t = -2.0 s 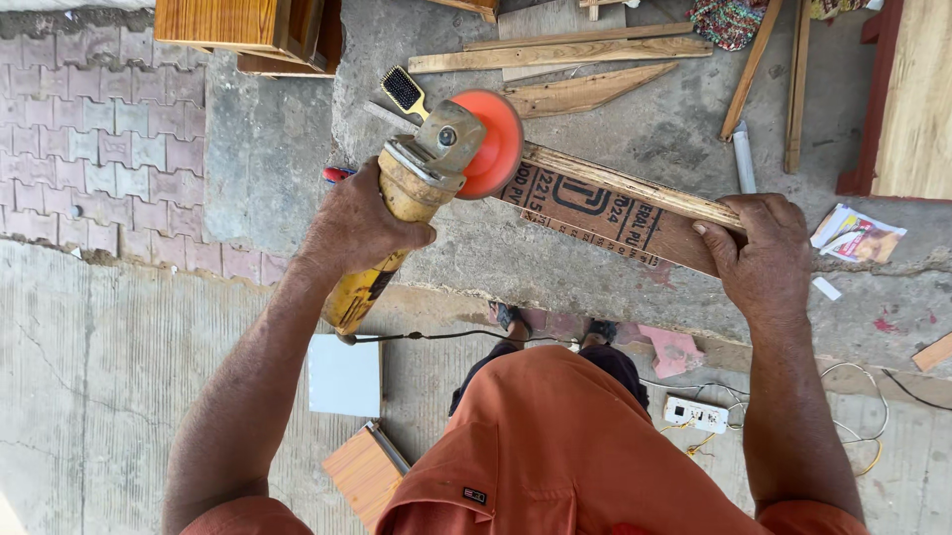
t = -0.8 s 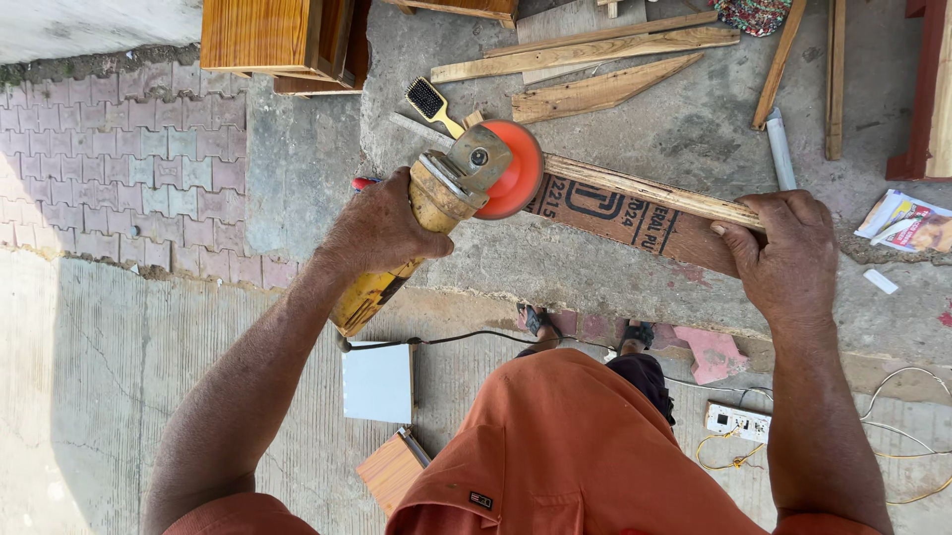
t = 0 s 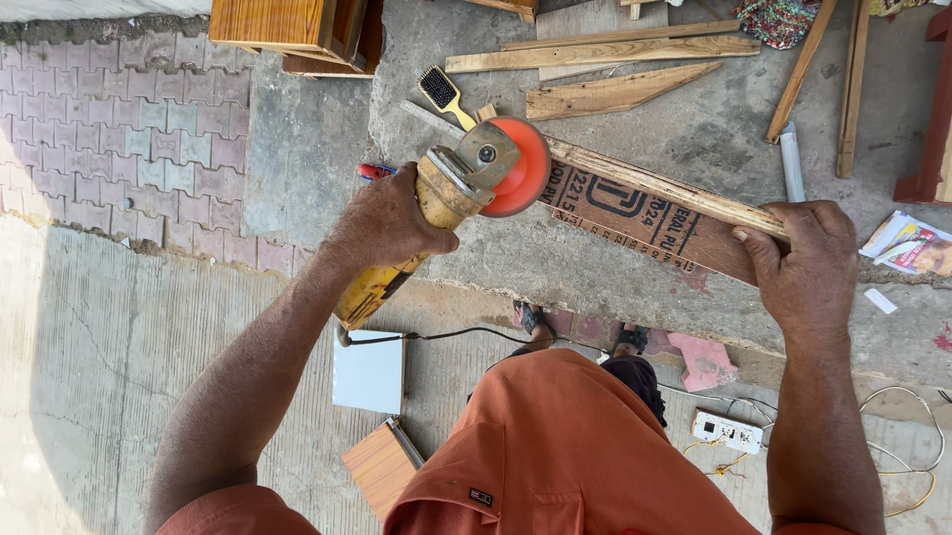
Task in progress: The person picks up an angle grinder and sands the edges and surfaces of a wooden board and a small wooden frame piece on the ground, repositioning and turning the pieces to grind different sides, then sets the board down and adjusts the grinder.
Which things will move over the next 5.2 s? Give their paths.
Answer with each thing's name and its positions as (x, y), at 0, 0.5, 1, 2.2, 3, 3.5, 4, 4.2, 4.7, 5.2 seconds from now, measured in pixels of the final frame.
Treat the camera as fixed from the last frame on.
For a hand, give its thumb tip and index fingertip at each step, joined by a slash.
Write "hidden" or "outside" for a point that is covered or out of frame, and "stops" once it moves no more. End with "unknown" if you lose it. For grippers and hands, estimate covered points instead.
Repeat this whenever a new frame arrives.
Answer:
yellow angle grinder with orange disc: (442, 201) (458, 196) (456, 192) (457, 210) (495, 212) (479, 192) (453, 179) (471, 187) (525, 197) (593, 187)
plywood board frame with side pieces: (654, 211) (660, 212) (659, 213) (665, 209) (662, 219) (666, 210) (668, 202) (659, 207) (641, 205) (629, 200)
left hand: (449, 249)/(419, 189) (463, 248)/(428, 183) (464, 247)/(432, 182) (459, 259)/(427, 199) (493, 261)/(466, 200) (481, 241)/(451, 189) (466, 236)/(432, 171) (480, 239)/(447, 170) (529, 252)/(498, 182) (590, 247)/(561, 167)
right hand: (733, 236)/(764, 221) (731, 237)/(764, 222) (730, 239)/(762, 223) (747, 241)/(774, 232) (727, 238)/(755, 226) (737, 235)/(766, 223) (739, 277)/(839, 203) (728, 277)/(805, 208) (710, 279)/(766, 208) (693, 275)/(760, 200)

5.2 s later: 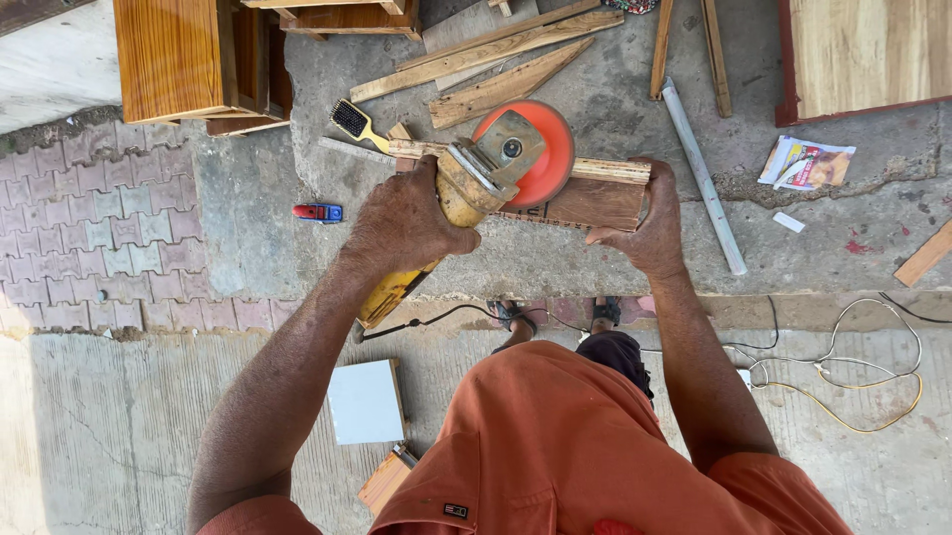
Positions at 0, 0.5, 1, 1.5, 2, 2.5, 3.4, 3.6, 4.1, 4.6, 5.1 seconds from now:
yellow angle grinder with orange disc: (463, 190) (531, 181) (499, 181) (524, 175) (383, 182) (287, 226) (345, 284) (351, 285) (335, 310) (316, 330) (364, 319)
plywood board frame with side pieces: (521, 190) (512, 177) (511, 176) (511, 179) (537, 177) (537, 166) (558, 174) (554, 168) (508, 154) (544, 198) (533, 219)
left hand: (471, 245)/(432, 178) (526, 239)/(498, 170) (503, 241)/(469, 169) (521, 233)/(490, 168) (401, 234)/(361, 185) (318, 249)/(291, 225) (367, 299)/(353, 281) (372, 299)/(359, 283) (354, 318)/(346, 303) (341, 341)/(330, 315) (387, 333)/(371, 300)
right hand: (587, 247)/(632, 164) (578, 241)/(621, 159) (574, 238)/(618, 160) (576, 242)/(621, 162) (595, 236)/(641, 165) (610, 229)/(680, 111) (503, 180)/(510, 111) (483, 159)/(485, 116) (582, 71)/(599, 51) (688, 204)/(691, 196) (692, 249)/(684, 225)

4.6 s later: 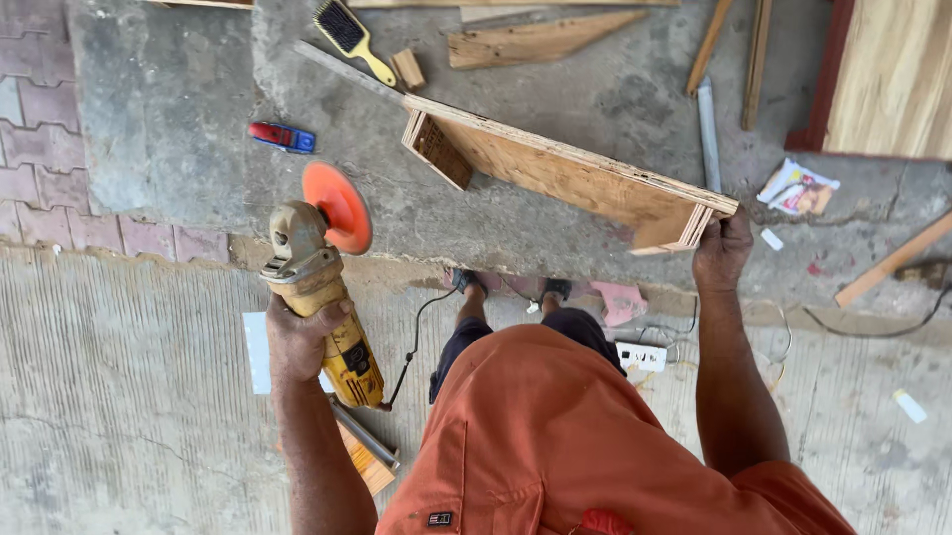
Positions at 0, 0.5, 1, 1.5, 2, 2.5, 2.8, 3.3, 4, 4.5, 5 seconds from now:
yellow angle grinder with orange disc: (309, 290) (373, 285) (394, 271) (399, 268) (403, 209) (327, 182) (350, 185) (369, 190) (385, 191) (395, 195) (406, 200)
plywood board frame with side pieces: (562, 175) (554, 197) (546, 195) (547, 198) (555, 206) (556, 202) (563, 203) (564, 201) stops
left hand: (343, 308)/(323, 273) (400, 304)/(379, 263) (425, 294)/(401, 255) (430, 291)/(405, 254) (429, 241)/(390, 200) (359, 215)/(317, 179) (381, 217)/(340, 182) (394, 224)/(353, 189) (409, 227)/(364, 186) (416, 233)/(371, 194) (427, 241)/(381, 198)
right hand: (709, 213)/(709, 204) (705, 257)/(700, 233) (704, 229)/(687, 238) (706, 227)/(679, 229) (658, 252)/(666, 232) (668, 249)/(675, 239) (670, 249)/(676, 239) (672, 246)/(676, 234) stops

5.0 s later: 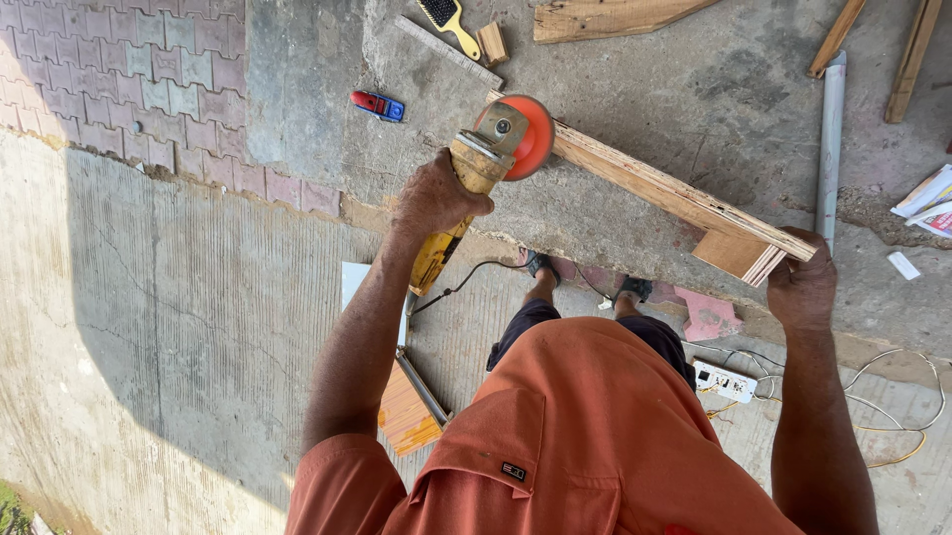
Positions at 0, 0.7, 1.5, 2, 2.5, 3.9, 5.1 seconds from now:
yellow angle grinder with orange disc: (473, 169) (513, 193) (461, 137) (439, 129) (515, 174) (643, 230) (669, 231)
plywood board frame with side pieces: (644, 183) (648, 185) (640, 185) (641, 179) (630, 183) (610, 167) (612, 167)
left hand: (486, 212)/(451, 166) (516, 235)/(490, 185) (474, 176)/(440, 136) (458, 173)/(422, 136) (519, 220)/(489, 171) (632, 276)/(619, 217) (651, 275)/(636, 218)
right hand: (769, 249)/(781, 236) (775, 252)/(785, 242) (774, 255)/(782, 241) (777, 255)/(785, 240) (764, 253)/(770, 238) (732, 237)/(746, 221) (742, 240)/(753, 222)

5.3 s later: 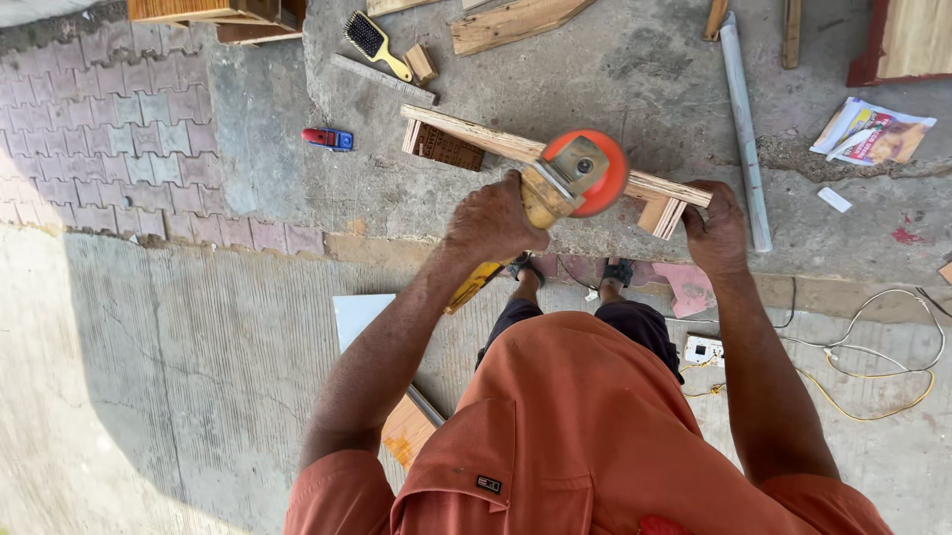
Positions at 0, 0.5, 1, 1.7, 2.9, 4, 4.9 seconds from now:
yellow angle grinder with orange disc: (541, 198) (426, 167) (354, 148) (367, 231) (368, 219) (393, 164) (441, 182)
plywood board frame with side pieces: (550, 163) (571, 168) (591, 169) (606, 164) (588, 165) stops
left hand: (540, 241)/(515, 195) (440, 209)/(405, 171) (373, 184)/(345, 162) (385, 248)/(373, 235) (387, 242)/(372, 220) (406, 205)/(373, 170) (444, 224)/(417, 183)
right hand: (683, 205)/(689, 188) (704, 208)/(705, 193) (731, 210)/(733, 201) (684, 146)/(684, 137) (506, 115)/(516, 113) (626, 188)/(638, 164) (625, 185)/(637, 163)

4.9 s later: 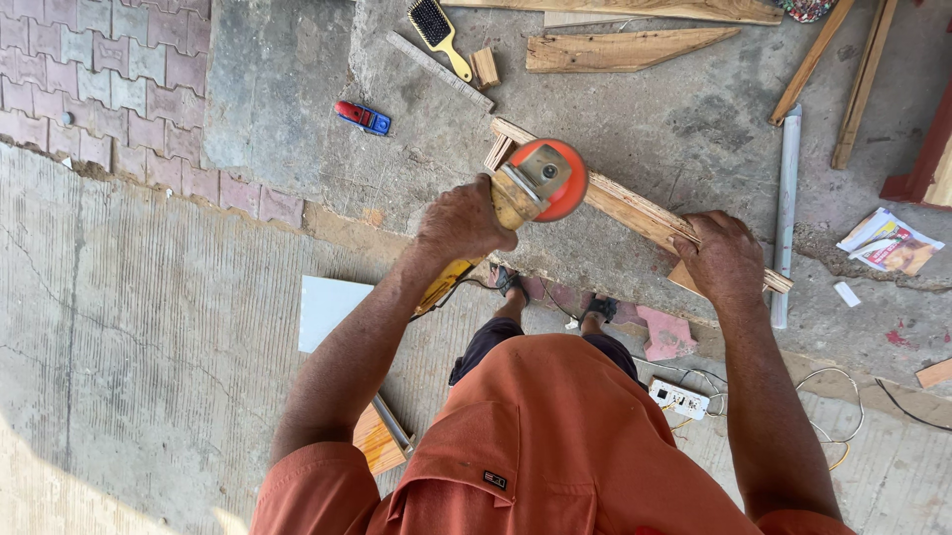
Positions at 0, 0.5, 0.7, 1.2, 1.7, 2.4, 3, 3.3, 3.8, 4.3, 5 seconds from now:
yellow angle grinder with orange disc: (510, 201) (442, 247) (403, 259) (392, 259) (396, 267) (330, 235) (354, 189) (368, 176) (411, 172) (426, 176) (422, 171)
plywood board frame with side pieces: (632, 213) (652, 213) (657, 212) (658, 213) (664, 211) (641, 194) (585, 190) (593, 188) (593, 199) stops
left hand: (506, 243)/(482, 195) (460, 279)/(437, 245) (424, 283)/(410, 257) (411, 283)/(400, 257) (411, 289)/(403, 265) (361, 264)/(346, 222) (389, 236)/(354, 173) (399, 230)/(361, 164) (424, 226)/(389, 160) (437, 236)/(402, 167) (436, 229)/(402, 165)
right hand: (673, 241)/(687, 223) (623, 217)/(646, 162) (579, 185)/(596, 125) (583, 184)/(599, 117) (585, 155)/(603, 126) (772, 266)/(761, 235) (685, 234)/(684, 217) (675, 235)/(684, 219) (659, 239)/(676, 221) (663, 237)/(679, 220) (666, 234)/(680, 218)

